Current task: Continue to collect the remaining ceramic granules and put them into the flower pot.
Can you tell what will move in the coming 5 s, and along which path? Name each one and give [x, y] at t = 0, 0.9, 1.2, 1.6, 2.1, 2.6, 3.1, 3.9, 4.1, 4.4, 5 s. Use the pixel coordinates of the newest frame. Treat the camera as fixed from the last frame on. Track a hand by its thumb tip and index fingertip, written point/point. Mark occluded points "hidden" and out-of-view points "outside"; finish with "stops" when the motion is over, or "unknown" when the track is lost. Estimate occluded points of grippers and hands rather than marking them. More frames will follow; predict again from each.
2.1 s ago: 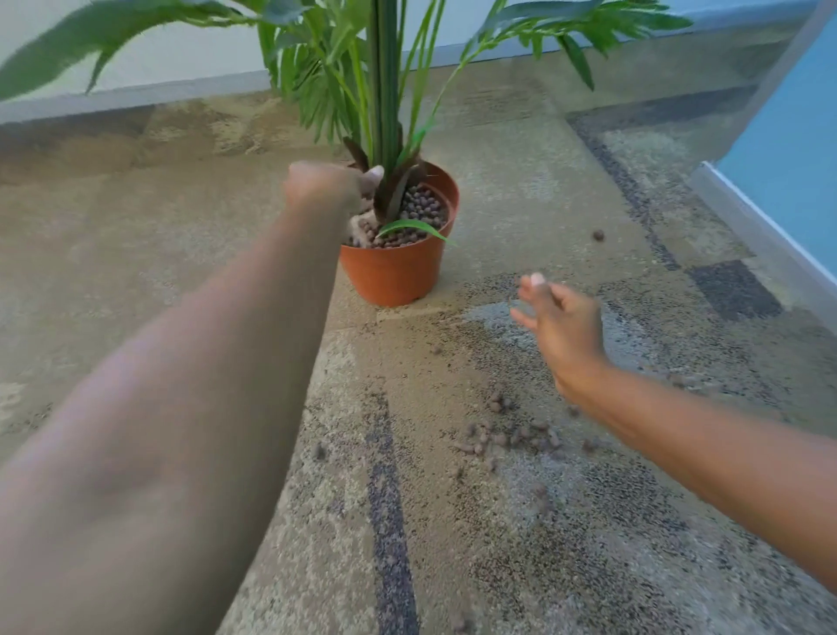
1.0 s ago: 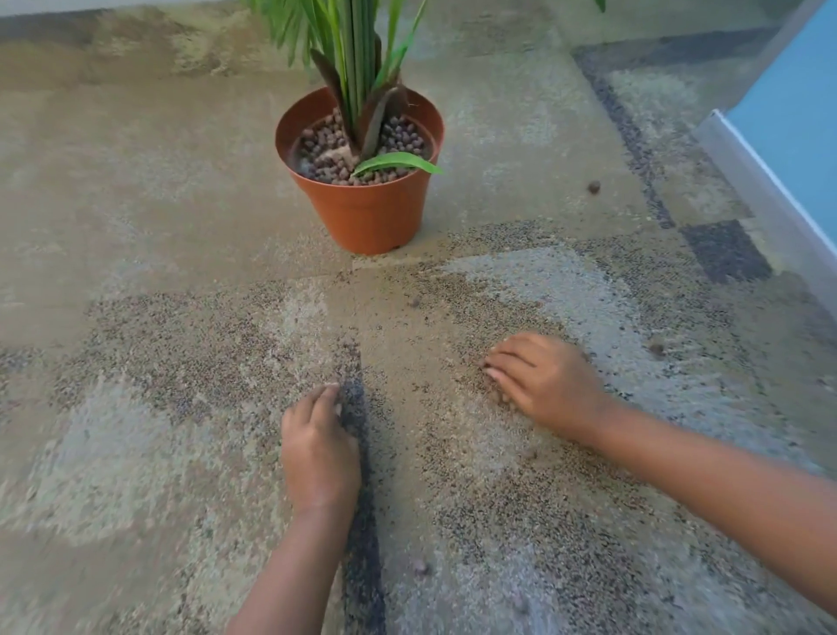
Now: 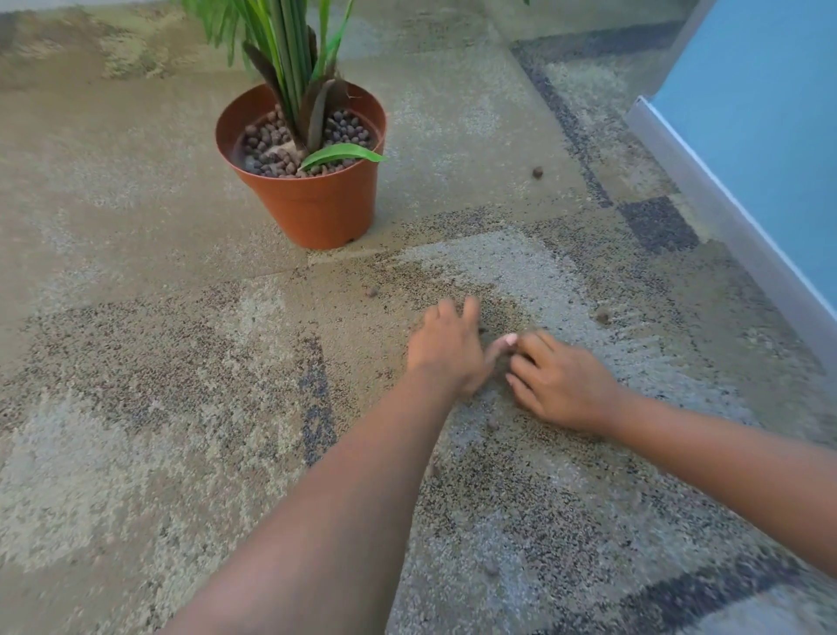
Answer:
handful of brown ceramic granules: [489, 374] [524, 374] [527, 375] [535, 337] [471, 389] [437, 228] hidden hidden hidden hidden hidden
small bunch of brown ceramic granules: [399, 391] [476, 389] [458, 408] [414, 385] [350, 351] [294, 269] hidden hidden hidden hidden hidden
left hand: [506, 332]/[466, 313] [460, 390]/[467, 375] [449, 425]/[460, 411] [445, 391]/[446, 389] [349, 350]/[345, 327] [256, 245]/[305, 227] [218, 159]/[270, 173] [413, 552]/[386, 534] [397, 535]/[403, 523] [388, 400]/[381, 375] [414, 410]/[415, 406]
right hand: [507, 374]/[519, 365] [516, 373]/[531, 366] [517, 369]/[537, 370] [515, 323]/[531, 358] [455, 374]/[459, 395] [430, 210]/[418, 211] [462, 181]/[452, 174] [454, 501]/[433, 496] [468, 526]/[461, 521] [507, 544]/[488, 536] [494, 453]/[476, 445]

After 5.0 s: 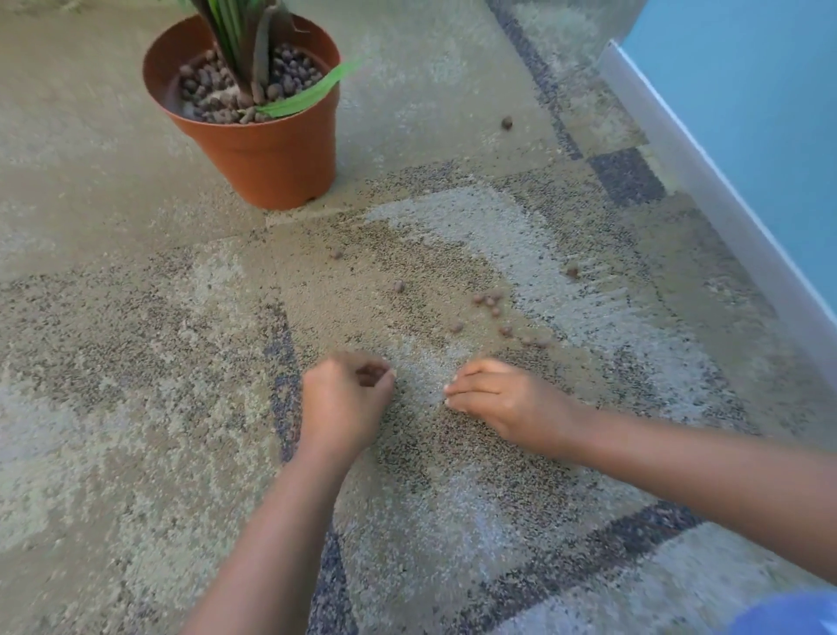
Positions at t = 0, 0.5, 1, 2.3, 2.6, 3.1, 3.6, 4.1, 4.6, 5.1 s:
cluster of brown ceramic granules: [497, 317] [506, 330] hidden [446, 352] [424, 344] [441, 355] [410, 360] stops
left hand: [386, 372]/[387, 368] [504, 263]/[475, 267] [506, 343]/[519, 312] [396, 379]/[309, 365] [425, 335]/[397, 299] [333, 351]/[333, 316] [401, 422]/[362, 328] [403, 398]/[387, 315] [402, 385]/[400, 338] [405, 373]/[404, 354]
right hand: [468, 409]/[449, 402] [522, 354]/[538, 325] [516, 294]/[518, 257] [477, 388]/[523, 328] [423, 355]/[431, 304] [439, 407]/[464, 329] [447, 385]/[443, 321] [422, 400]/[417, 335] [409, 382]/[406, 355] [415, 370]/[407, 357]

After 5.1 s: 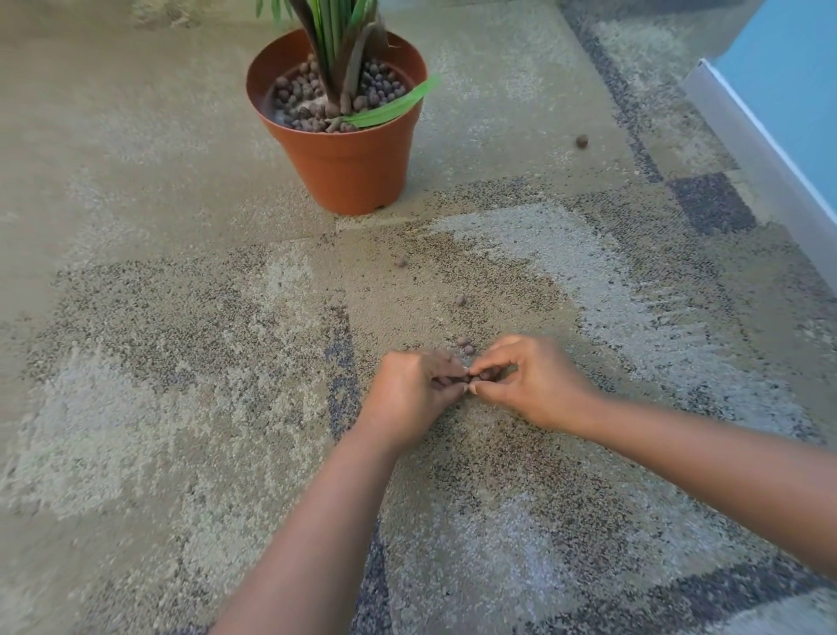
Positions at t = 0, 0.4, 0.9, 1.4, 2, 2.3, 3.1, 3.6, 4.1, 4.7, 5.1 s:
left hand: [462, 389]/[462, 369] [445, 365]/[442, 352] [380, 235]/[383, 225] [297, 95]/[311, 74] [434, 386]/[442, 358] [395, 399]/[423, 375] [271, 311]/[261, 302] [345, 303]/[341, 292] [320, 33]/[324, 17] [349, 275]/[342, 272] [419, 331]/[405, 321]
right hand: [473, 388]/[466, 373] [491, 376]/[487, 360] [488, 311]/[480, 300] [363, 84]/[378, 59] [470, 390]/[448, 358] [480, 388]/[460, 375] [390, 110]/[369, 82] [512, 405]/[488, 381] [526, 417]/[497, 395] [400, 97]/[375, 99] [564, 155]/[556, 144]

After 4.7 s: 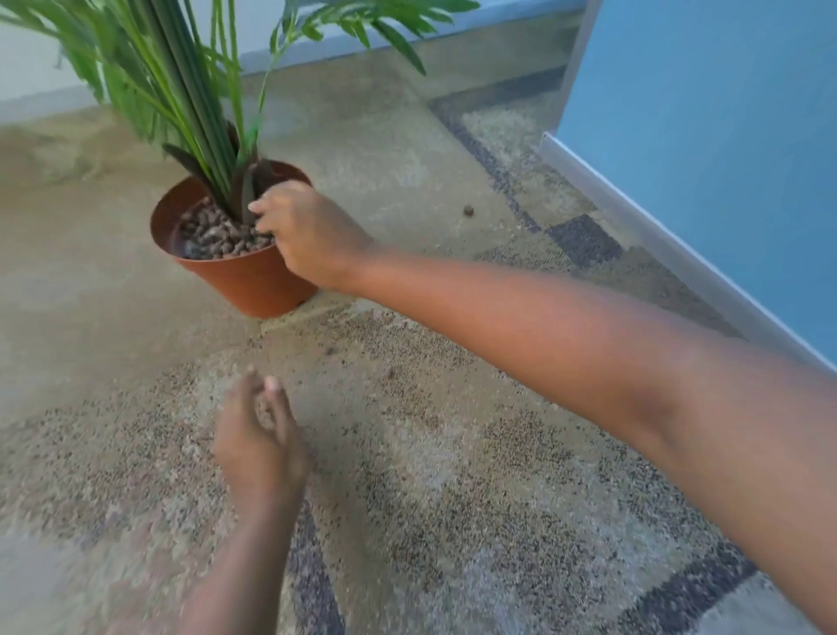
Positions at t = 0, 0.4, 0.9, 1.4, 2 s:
single brown ceramic granule: [468, 211] hidden hidden hidden [456, 228]
left hand: [268, 380]/[264, 377] [351, 413]/[339, 406] [355, 423]/[339, 410] [356, 422]/[338, 408] [355, 419]/[336, 402]
right hand: [284, 221]/[265, 225] [447, 230]/[439, 223] [448, 244]/[460, 211] [433, 233]/[466, 225] [450, 224]/[461, 227]

